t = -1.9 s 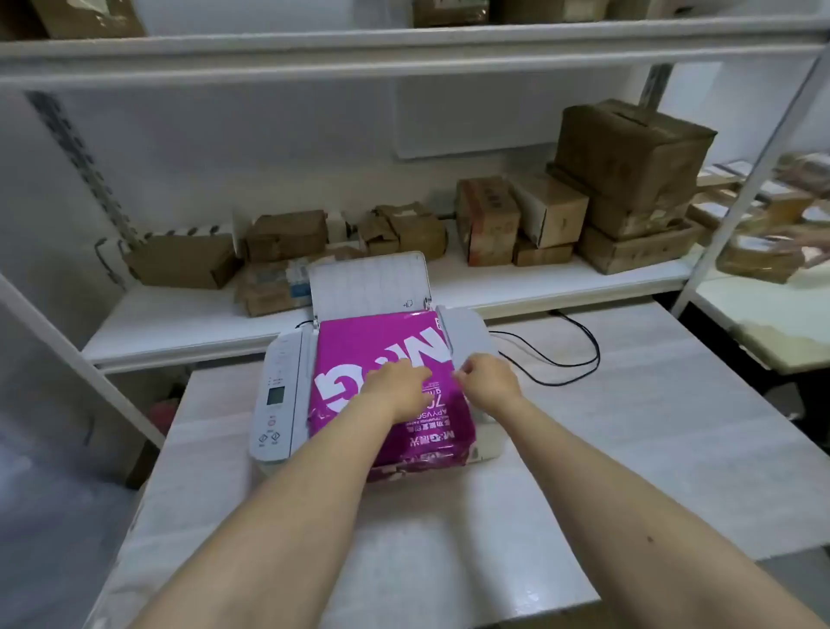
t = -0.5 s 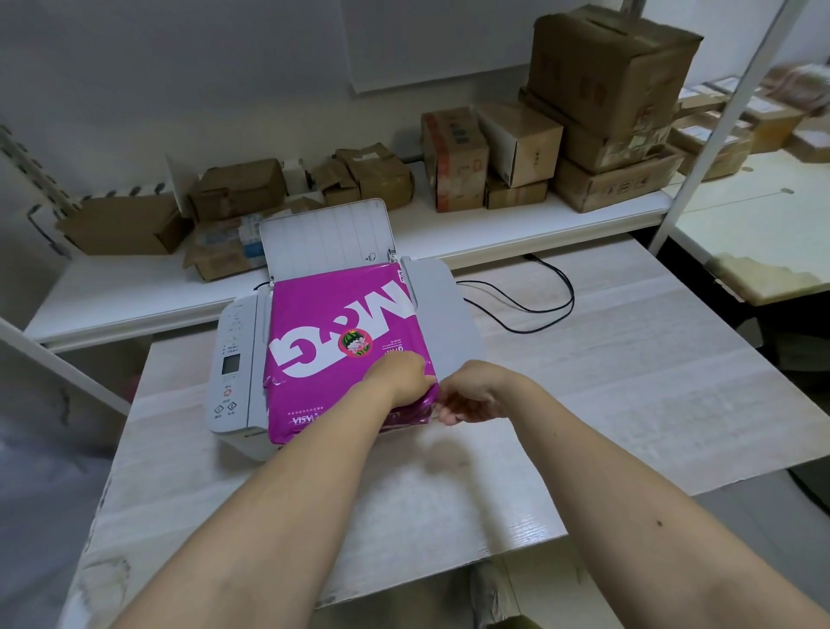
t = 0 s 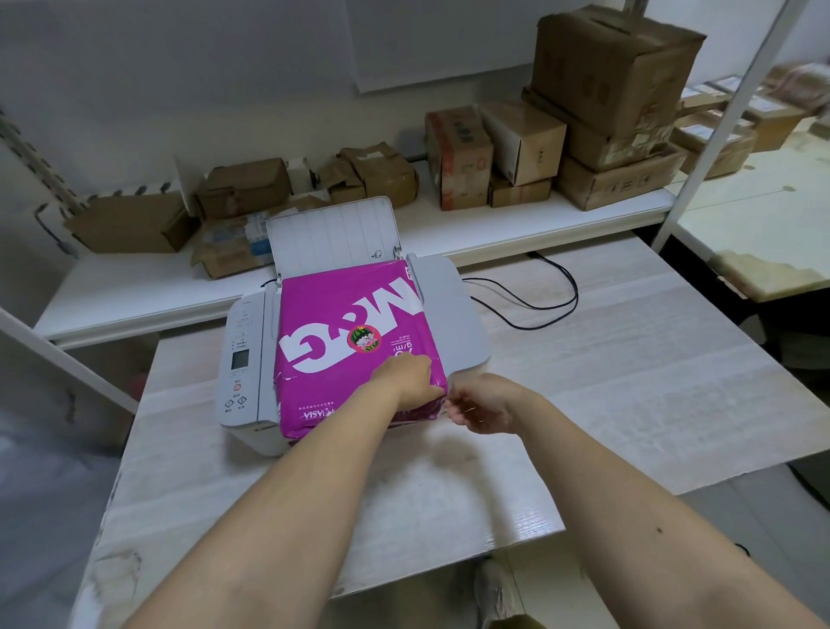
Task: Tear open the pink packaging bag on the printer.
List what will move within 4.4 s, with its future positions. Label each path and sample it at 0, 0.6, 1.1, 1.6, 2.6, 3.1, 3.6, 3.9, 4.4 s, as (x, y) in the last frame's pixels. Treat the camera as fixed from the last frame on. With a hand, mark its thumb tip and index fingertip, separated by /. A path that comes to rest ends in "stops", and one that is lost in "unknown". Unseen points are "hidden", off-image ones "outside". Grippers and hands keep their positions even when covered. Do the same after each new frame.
left hand: (440, 387)/(420, 381) (442, 387)/(423, 379) (438, 383)/(422, 379) (438, 381)/(421, 376) (438, 377)/(421, 376) (437, 378)/(420, 379) (435, 372)/(419, 378) stops
right hand: (453, 400)/(451, 404) (459, 388)/(454, 394) (457, 390)/(458, 394) (456, 385)/(453, 389) (453, 388)/(450, 394) (453, 387)/(460, 390) (449, 379)/(452, 386) (459, 396)/(461, 386) (478, 408)/(474, 414)

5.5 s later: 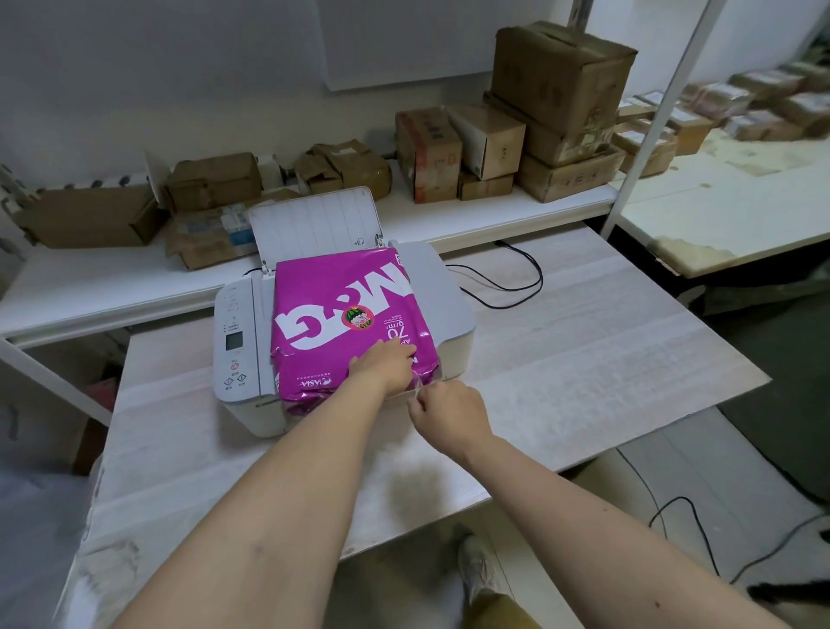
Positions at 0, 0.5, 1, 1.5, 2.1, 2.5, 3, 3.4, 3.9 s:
strip of clear tape: (418, 388) (420, 398) (422, 407) (412, 425) (366, 454) (381, 413) (381, 425) (324, 434) (312, 436)
left hand: (407, 359)/(414, 351) (411, 371)/(394, 391) (409, 390)/(410, 399) (400, 414)/(412, 425) (362, 464)/(369, 446) (343, 402)/(335, 422) (379, 410)/(373, 419) (304, 455)/(296, 463) (295, 453)/(312, 435)
right hand: (418, 394)/(431, 413) (401, 410)/(406, 417) (430, 382)/(433, 388) (416, 374)/(421, 365) (394, 398)/(386, 369) (383, 381)/(381, 374) (376, 388)/(376, 373) (391, 365)/(379, 372) (333, 395)/(330, 380)

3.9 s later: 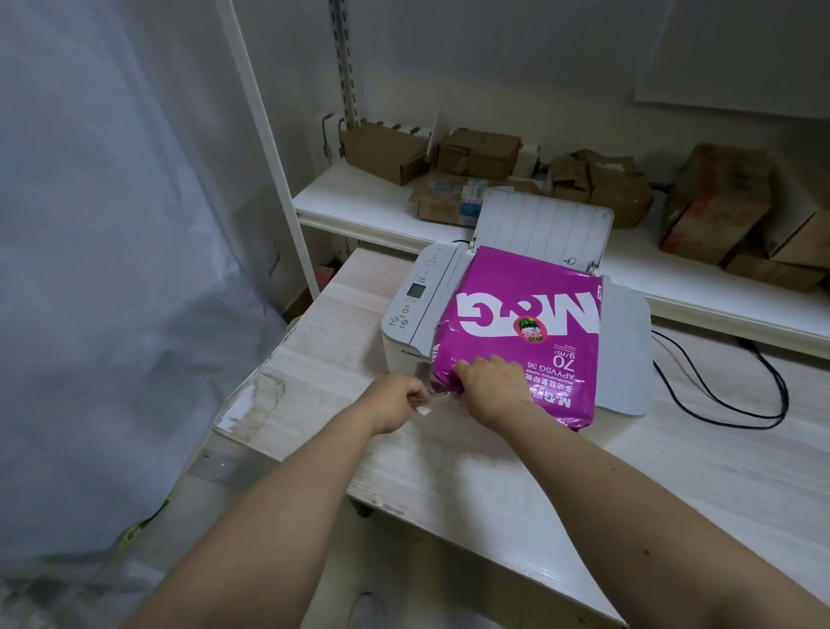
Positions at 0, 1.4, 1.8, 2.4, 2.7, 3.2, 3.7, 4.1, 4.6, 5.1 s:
strip of clear tape: (425, 403) (372, 378) hidden hidden hidden (380, 356) stops
left hand: (406, 406)/(426, 403) (333, 356)/(296, 362) (428, 338)/(414, 342) (463, 366)/(463, 365) (457, 361)/(459, 369) (501, 425)/(496, 424) (481, 414)/(492, 398) (454, 441)/(469, 418) (472, 381)/(481, 373) (469, 383)/(481, 372)
right hand: (461, 383)/(466, 369) (479, 381)/(477, 374) (472, 384)/(479, 373) (490, 430)/(502, 441) (515, 436)/(507, 418) (512, 464)/(535, 392) (510, 442)/(504, 419) (546, 475)/(544, 457) (533, 397)/(524, 396) (534, 391)/(526, 394)

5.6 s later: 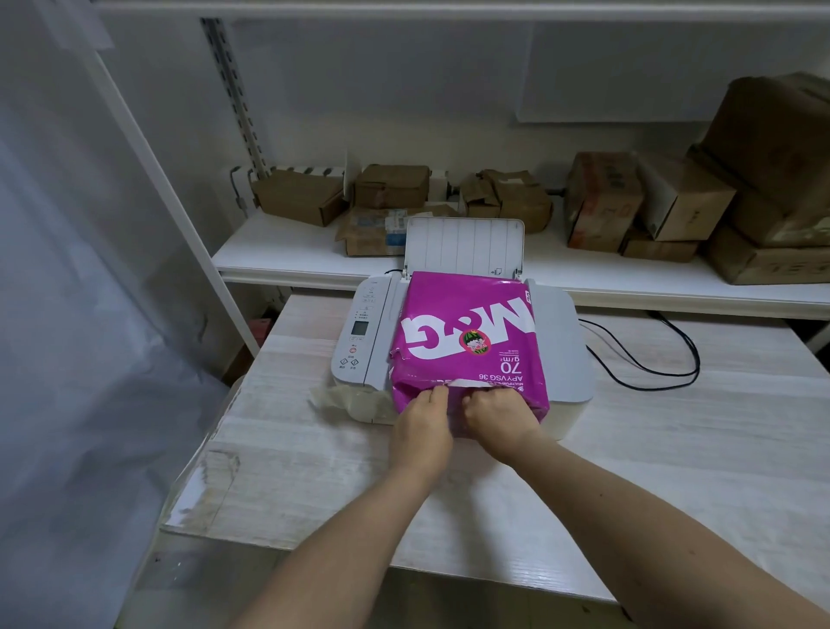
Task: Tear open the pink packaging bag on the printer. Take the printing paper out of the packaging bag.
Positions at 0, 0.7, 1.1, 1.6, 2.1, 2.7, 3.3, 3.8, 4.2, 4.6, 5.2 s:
pink M&G paper packaging bag: (468, 345) (472, 349) (470, 350) (471, 342) (493, 441) (482, 384) (482, 384) (469, 387) (525, 395) (679, 430) (696, 457)
stack of white printing paper: hidden hidden (440, 418) (437, 432) (462, 382) (454, 301) (445, 327) (462, 349) (501, 351) (635, 379) (660, 429)
left hand: (434, 414)/(445, 398) (441, 457)/(434, 432) (446, 443)/(445, 423) (442, 457)/(438, 446) (466, 422)/(482, 439) (417, 272)/(441, 278) (398, 308)/(408, 305) (420, 321)/(420, 326) (462, 326)/(465, 328) (594, 338)/(588, 343) (635, 393)/(625, 397)
right hand: (481, 404)/(480, 400) (479, 409)/(471, 402) (471, 425)/(465, 426) (452, 399)/(452, 409) (453, 298)/(455, 318) (536, 273)/(520, 291) (497, 295)/(509, 317) (520, 339)/(528, 344) (564, 341)/(568, 352) (703, 377)/(704, 379) (712, 430)/(707, 432)

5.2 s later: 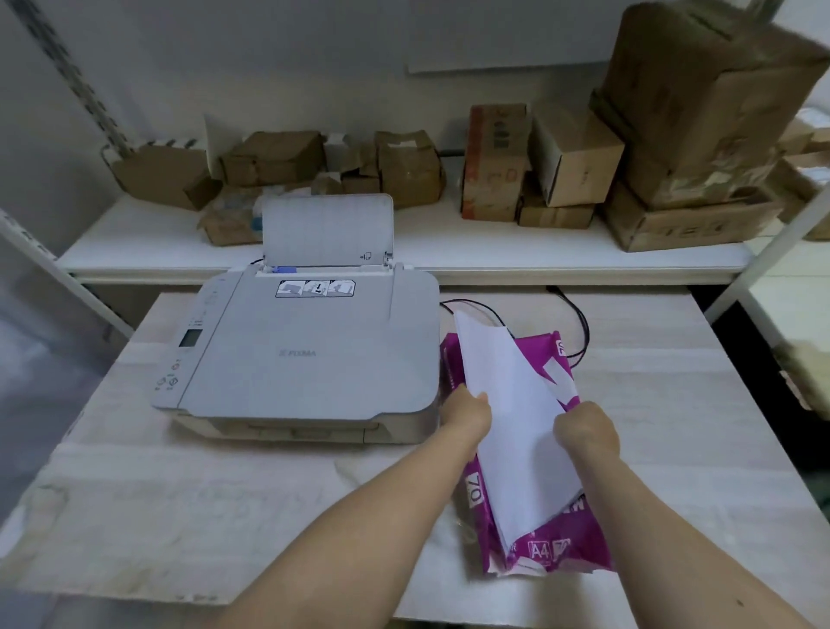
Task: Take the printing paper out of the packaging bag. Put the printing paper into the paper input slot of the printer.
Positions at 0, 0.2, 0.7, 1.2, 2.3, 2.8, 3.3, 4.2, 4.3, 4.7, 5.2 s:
pink M&G paper packaging bag: (529, 467) (508, 473) (540, 458) stops
stack of white printing paper: (516, 428) (506, 429) (507, 364) (346, 240) (280, 259) (278, 186) (300, 153) (336, 189) (335, 190) (336, 192) (333, 204)
left hand: (483, 394)/(482, 395) (473, 391)/(471, 394) (484, 328)/(490, 325) (279, 223)/(287, 219) (231, 277)/(228, 266) (217, 203)/(230, 205) (244, 160)/(241, 168) (289, 191)/(288, 191) (288, 193)/(288, 193) (285, 195)/(287, 193) (287, 233)/(287, 231)
right hand: (571, 425)/(571, 425) (560, 439)/(558, 440) (536, 333)/(556, 347) (371, 242)/(371, 233) (306, 283)/(304, 267) (315, 209)/(318, 213) (334, 173)/(337, 178) (367, 208)/(365, 203) (367, 209)/(364, 206) (367, 210)/(365, 206) (364, 213)/(362, 212)

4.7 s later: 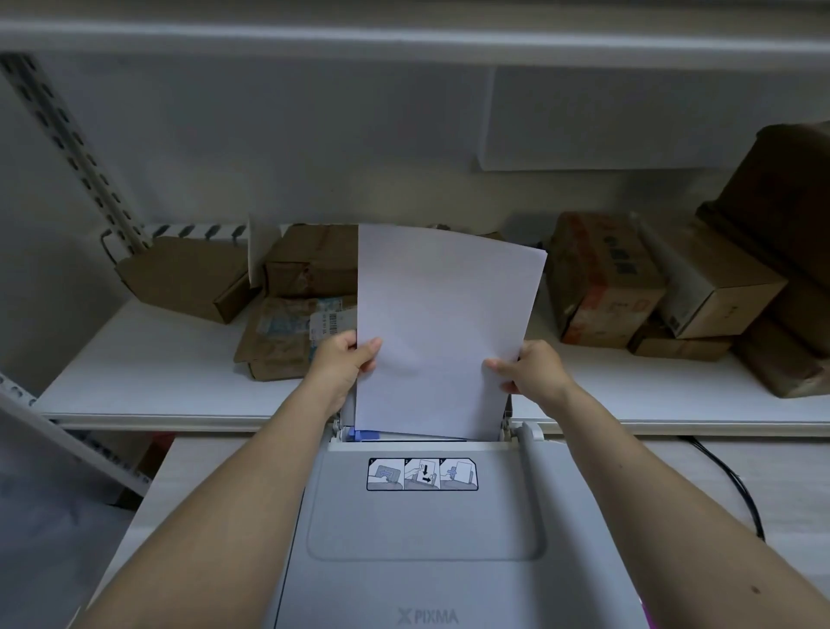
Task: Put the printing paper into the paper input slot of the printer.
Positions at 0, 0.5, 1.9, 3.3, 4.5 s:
stack of white printing paper: (440, 333) (430, 345) (428, 371) stops
left hand: (378, 342)/(382, 341) (374, 387)/(369, 380) (364, 383)/(357, 395) (334, 453)/(357, 432) (336, 451)/(352, 434)
right hand: (485, 361)/(482, 356) (479, 364)/(476, 362) (485, 366)/(490, 372) (503, 417)/(510, 418) (498, 437)/(507, 429)

